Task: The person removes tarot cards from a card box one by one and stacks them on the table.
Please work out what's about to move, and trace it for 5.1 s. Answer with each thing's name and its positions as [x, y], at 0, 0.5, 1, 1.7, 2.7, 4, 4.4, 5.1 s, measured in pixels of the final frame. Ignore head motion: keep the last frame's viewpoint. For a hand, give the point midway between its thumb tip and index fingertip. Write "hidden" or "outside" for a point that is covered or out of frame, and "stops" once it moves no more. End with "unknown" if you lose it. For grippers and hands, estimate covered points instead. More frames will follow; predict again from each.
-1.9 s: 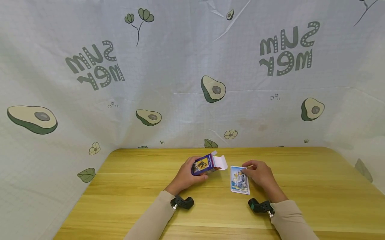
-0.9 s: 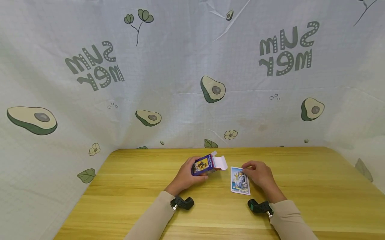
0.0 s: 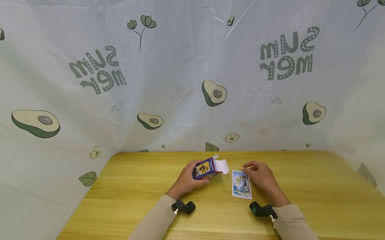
right hand: [252, 170] [247, 163] [241, 159] [233, 161] [228, 168] [226, 170] [228, 169] [232, 166]

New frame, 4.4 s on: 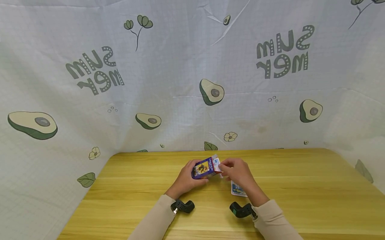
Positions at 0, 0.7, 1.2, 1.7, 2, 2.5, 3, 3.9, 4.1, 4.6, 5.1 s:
tarot card with gray knight and yellow ground: [217, 164] [218, 163] [219, 163] [220, 163] [221, 162] [223, 162] [225, 160] [228, 160] [230, 159] [237, 156] [238, 158]
right hand: [227, 167] [230, 164] [233, 162] [236, 161] [238, 161] [241, 159] [245, 157] [251, 157] [253, 156] [260, 155] [260, 156]

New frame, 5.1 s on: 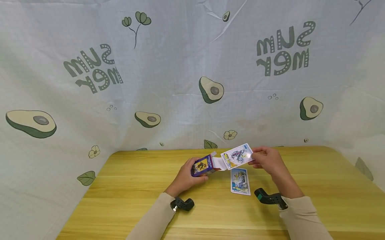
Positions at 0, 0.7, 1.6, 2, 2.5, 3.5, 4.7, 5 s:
tarot card with gray knight and yellow ground: [238, 156] [242, 160] [244, 164] [243, 166] [242, 169] [242, 174] [241, 177] [241, 177]
right hand: [260, 154] [259, 154] [257, 155] [257, 156] [255, 160] [252, 164] [252, 167] [252, 168]

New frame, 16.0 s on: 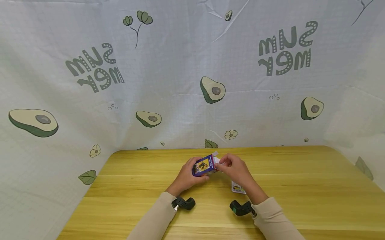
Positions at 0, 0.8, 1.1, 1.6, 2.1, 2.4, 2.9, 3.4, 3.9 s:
tarot card with pink and blue figure: hidden [217, 162] [218, 162] [220, 162] [223, 160] [225, 159] [230, 158] [233, 157] [239, 157]
right hand: [226, 166] [226, 166] [228, 164] [234, 162] [241, 159] [244, 158] [252, 157] [256, 156] [261, 156]

